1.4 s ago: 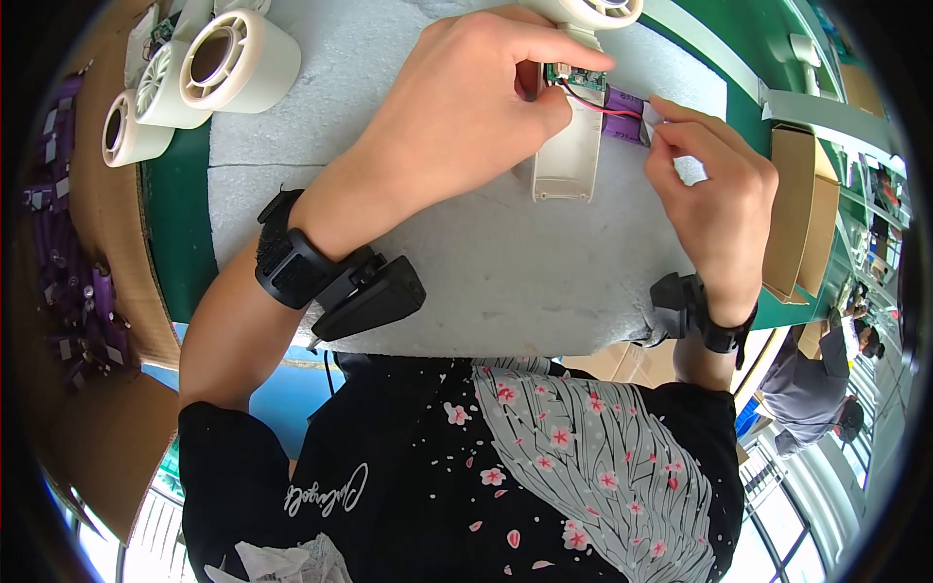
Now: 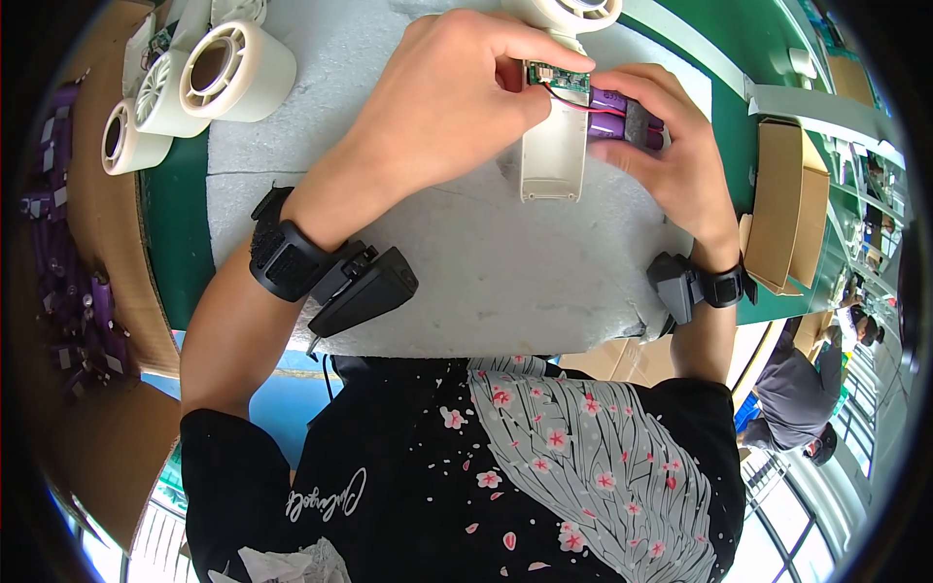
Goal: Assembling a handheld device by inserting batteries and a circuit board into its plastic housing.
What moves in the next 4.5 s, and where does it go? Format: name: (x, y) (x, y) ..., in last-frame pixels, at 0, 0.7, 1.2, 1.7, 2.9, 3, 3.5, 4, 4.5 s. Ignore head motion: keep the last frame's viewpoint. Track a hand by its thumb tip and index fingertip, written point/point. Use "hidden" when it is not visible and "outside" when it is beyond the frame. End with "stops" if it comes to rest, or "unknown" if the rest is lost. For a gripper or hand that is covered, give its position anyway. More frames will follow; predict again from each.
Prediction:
purple two-cell battery pack: (625, 120) (634, 181) (647, 166) (616, 172) (552, 161) (552, 160) (548, 162) (549, 160) (540, 154)
white handheld fan housing with circuit board: (558, 76) (557, 81) (560, 83) (559, 88) (559, 88) (557, 89) (554, 96) (564, 91) (554, 88)
left hand: (536, 93)/(583, 68) (560, 98)/(590, 63) (577, 96)/(599, 70) (573, 94)/(619, 75) (539, 99)/(598, 70) (537, 98)/(597, 66) (572, 121)/(602, 80) (546, 147)/(588, 92) (525, 151)/(562, 83)
right hand: (600, 144)/(603, 80) (659, 223)/(599, 93) (674, 254)/(604, 94) (640, 243)/(594, 104) (570, 221)/(567, 145) (569, 218)/(564, 140) (559, 221)/(580, 155) (546, 218)/(574, 118) (530, 215)/(547, 117)

